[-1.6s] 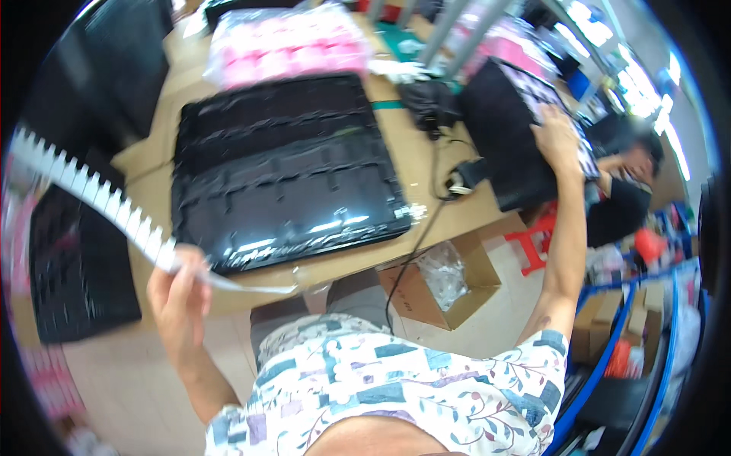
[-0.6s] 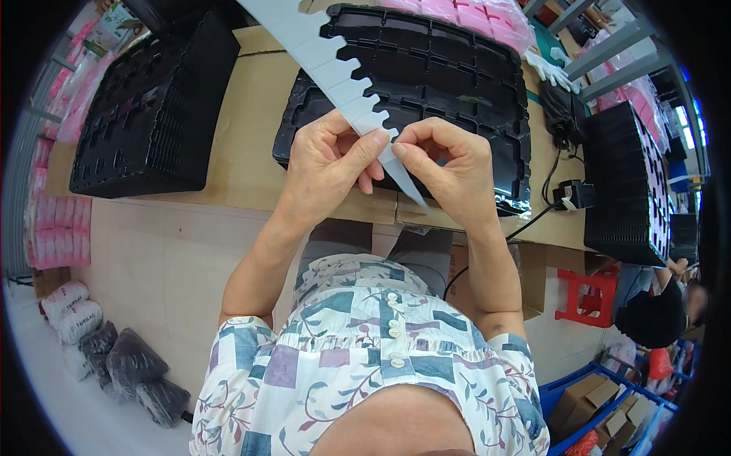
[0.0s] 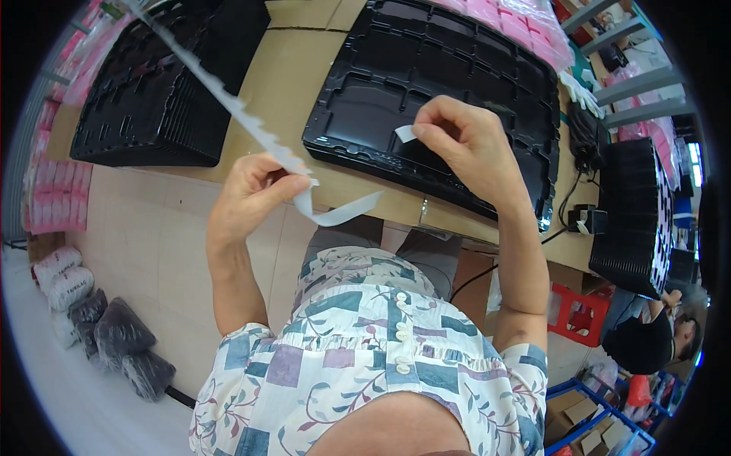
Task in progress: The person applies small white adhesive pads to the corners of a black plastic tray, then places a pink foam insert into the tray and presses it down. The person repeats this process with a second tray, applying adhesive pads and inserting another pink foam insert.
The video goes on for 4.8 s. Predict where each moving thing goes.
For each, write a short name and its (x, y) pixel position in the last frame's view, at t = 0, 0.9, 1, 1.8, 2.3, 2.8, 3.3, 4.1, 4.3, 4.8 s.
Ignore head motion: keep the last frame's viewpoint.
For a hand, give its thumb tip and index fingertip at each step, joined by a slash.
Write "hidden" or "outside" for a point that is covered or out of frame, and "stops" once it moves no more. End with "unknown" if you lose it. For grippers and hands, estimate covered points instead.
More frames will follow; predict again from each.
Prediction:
long white notched strip of adhesive pads: (234, 108) (281, 97) (282, 96) (298, 94) (292, 98) (312, 91) (293, 107) (285, 60) (285, 61) (300, 69)
small white adhesive pad: (405, 133) (358, 117) (358, 117) hidden hidden hidden hidden hidden hidden hidden
small white adhesive pad: hidden hidden hidden hidden hidden (348, 171) (333, 208) (396, 14) (394, 13) (412, 36)
left hand: (308, 184)/(307, 185) (326, 166)/(333, 146) (326, 166)/(333, 146) (325, 169)/(334, 150) (339, 150)/(333, 133) (340, 156)/(344, 156) (340, 162)/(349, 184) (359, 164)/(364, 153) stops
right hand: (424, 127)/(427, 126) (358, 115)/(376, 110) (359, 115)/(377, 110) (364, 131)/(368, 128) (365, 142)/(360, 132) (360, 169)/(369, 167) (351, 214)/(364, 222) (398, 7)/(406, 6) (399, 7)/(407, 8) (393, 13)/(398, 11)

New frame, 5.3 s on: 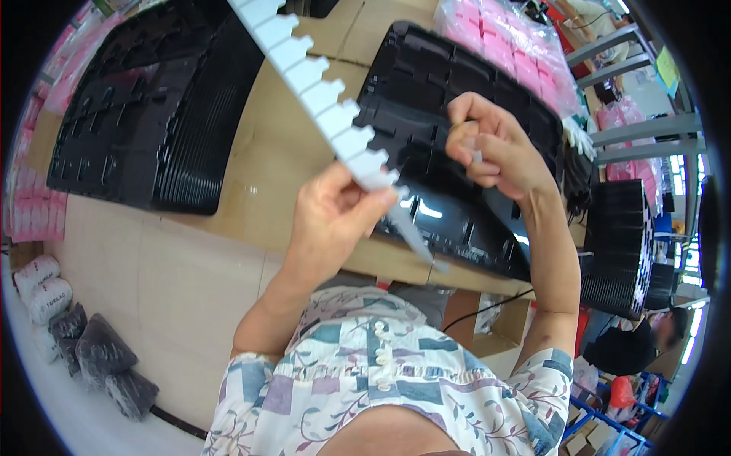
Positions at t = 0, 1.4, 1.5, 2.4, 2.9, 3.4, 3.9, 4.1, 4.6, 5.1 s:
long white notched strip of adhesive pads: (318, 98) (323, 117) (345, 111) (314, 130) (308, 154) (306, 145) (307, 146) (306, 146) (297, 154) (292, 165)
small white adhesive pad: hidden (508, 222) (552, 152) (536, 125) (538, 127) (539, 129) (541, 128) (539, 128) (543, 131) hidden
left hand: (390, 195)/(388, 173) (440, 208)/(453, 221) (441, 220)/(443, 226) (432, 227)/(432, 228) (434, 229)/(432, 238) stops
right hand: (469, 137)/(456, 131) (520, 214)/(521, 215) (563, 150)/(559, 156) (540, 124)/(546, 123) (542, 114)/(544, 115) (546, 128)/(548, 127) (549, 128)/(548, 127) (545, 127)/(546, 127) (551, 125)/(551, 125) (540, 129)/(541, 129)

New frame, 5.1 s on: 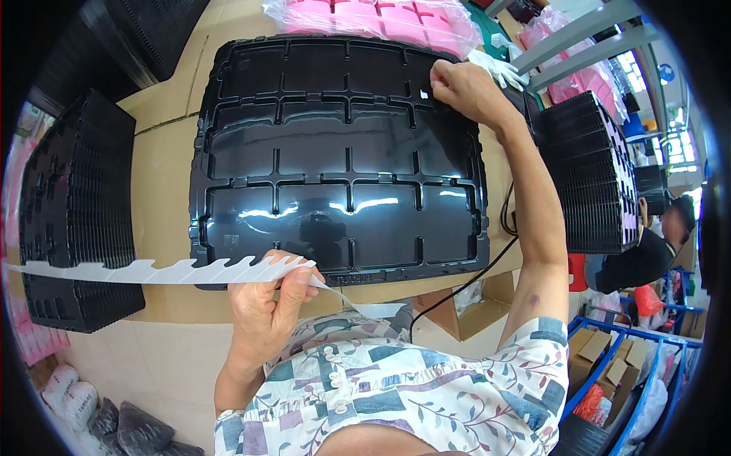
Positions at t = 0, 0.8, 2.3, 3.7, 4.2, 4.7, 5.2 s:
long white notched strip of adhesive pads: (143, 272) (172, 308) (218, 342) (246, 333) (247, 334) (177, 319) (183, 310)
small white adhesive pad: hidden hidden (443, 80) (444, 83) (451, 68) (429, 91) (434, 88)
left hand: (303, 267)/(313, 268) (306, 272)/(310, 276) (304, 282)/(302, 291) (307, 288)/(302, 293) (305, 289)/(302, 294) (296, 273)/(301, 281) (302, 271)/(305, 278)
right hand: (437, 78)/(441, 78) (440, 78)/(444, 77) (449, 75)/(452, 74) (452, 80)/(455, 78) (459, 67)/(459, 76) (439, 86)/(446, 87) (443, 86)/(448, 88)

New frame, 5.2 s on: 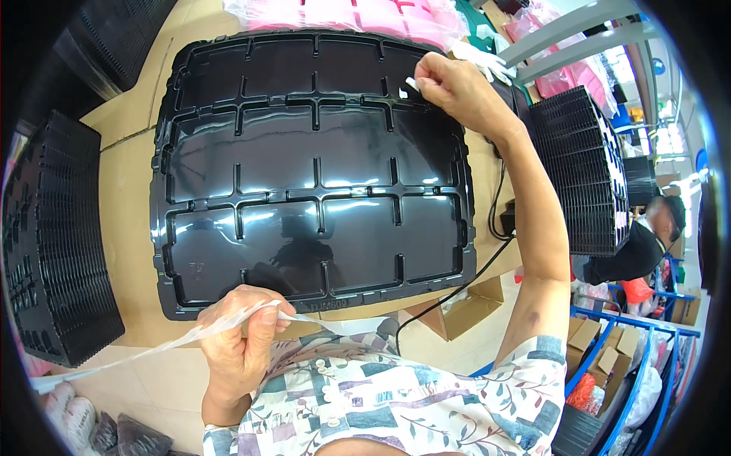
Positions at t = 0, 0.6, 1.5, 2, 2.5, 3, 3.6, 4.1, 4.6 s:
long white notched strip of adhesive pads: (154, 350) (151, 330) (98, 292) (91, 288) (119, 254) (124, 263) (166, 200) (204, 205) (211, 212)
small white adhesive pad: (412, 83) (490, 129) hidden hidden hidden hidden hidden hidden hidden
small white adhesive pad: hidden hidden hidden hidden hidden hidden (271, 294) (313, 311) (326, 319)
left hand: (271, 300)/(276, 306) (265, 302)/(276, 298) (240, 292)/(251, 292) (242, 298)/(249, 296) (229, 310)/(246, 305) (258, 307)/(270, 298) (267, 293)/(259, 275) (314, 321)/(304, 300) (310, 321)/(321, 312)
right hand: (422, 81)/(428, 82) (496, 131)/(500, 141) (475, 290)/(473, 289) (419, 88)/(418, 78) (426, 79)/(428, 79) (396, 87)/(400, 82) (518, 299)/(518, 294) (328, 310)/(326, 294) (338, 308)/(339, 300)

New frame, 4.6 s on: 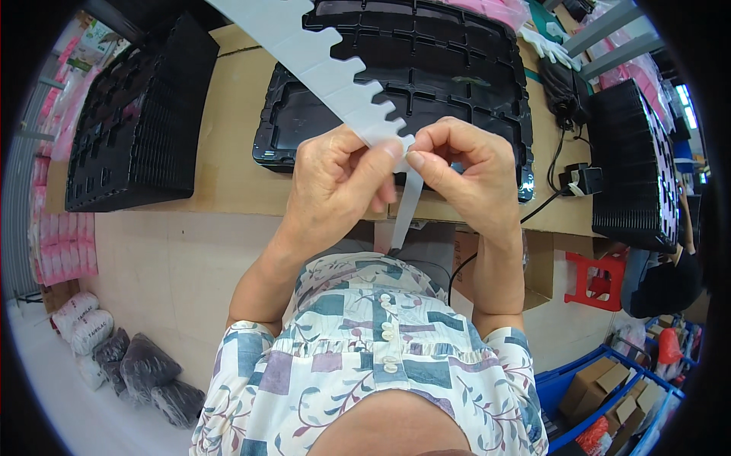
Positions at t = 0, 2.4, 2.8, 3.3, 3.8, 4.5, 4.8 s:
long white notched strip of adhesive pads: (329, 80) (98, 172) (139, 150) (151, 90) stops
pink foam insert with cross-shaped cutouts: (491, 8) (491, 8) (491, 8) (491, 8) outside outside outside
small white adhesive pad: (403, 160) (496, 160) hidden hidden hidden hidden hidden
left hand: (392, 146)/(401, 152) (187, 185)/(190, 189) (190, 189)/(193, 192) outside outside outside outside
right hand: (415, 157)/(417, 148) (512, 156)/(518, 158) (567, 252)/(569, 250) (554, 68)/(558, 68) (464, 7)/(465, 5) outside (505, 16)/outside

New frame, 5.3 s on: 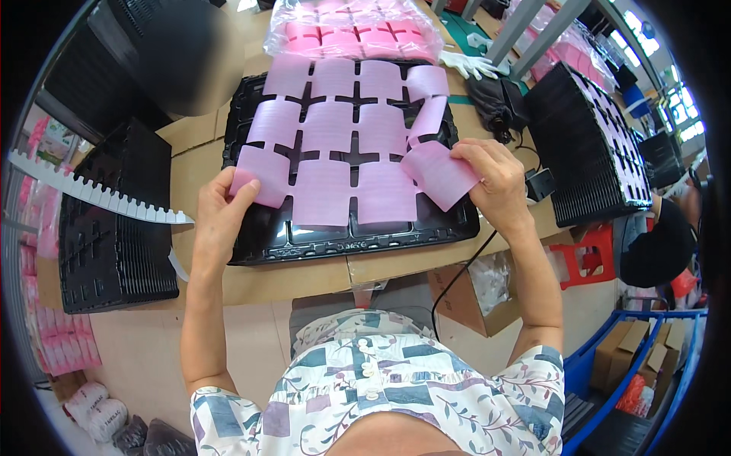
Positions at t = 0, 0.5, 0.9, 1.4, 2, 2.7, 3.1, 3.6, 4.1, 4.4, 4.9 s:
pink foam insert with cross-shaped cutouts: (352, 135) (346, 140) (342, 145) (340, 141) (331, 145) (339, 147) (341, 146) (342, 145) (335, 144) (329, 146) (329, 142)
left hand: (255, 183)/(257, 178) (260, 213)/(261, 196) (244, 216)/(247, 204) (246, 212)/(246, 203) (248, 214)/(251, 203) (240, 213)/(242, 203) (241, 210)/(242, 202) (239, 210)/(241, 201) (245, 213)/(246, 202) (272, 231)/(263, 207) (303, 248)/(278, 189)
right hand: (468, 164)/(462, 150) (479, 166)/(463, 164) (456, 179)/(463, 160) (450, 178)/(459, 160) (461, 179)/(464, 163) (450, 180)/(457, 163) (456, 181)/(460, 166) (457, 182)/(460, 167) (461, 181)/(466, 169) (456, 194)/(463, 181) (437, 238)/(452, 194)

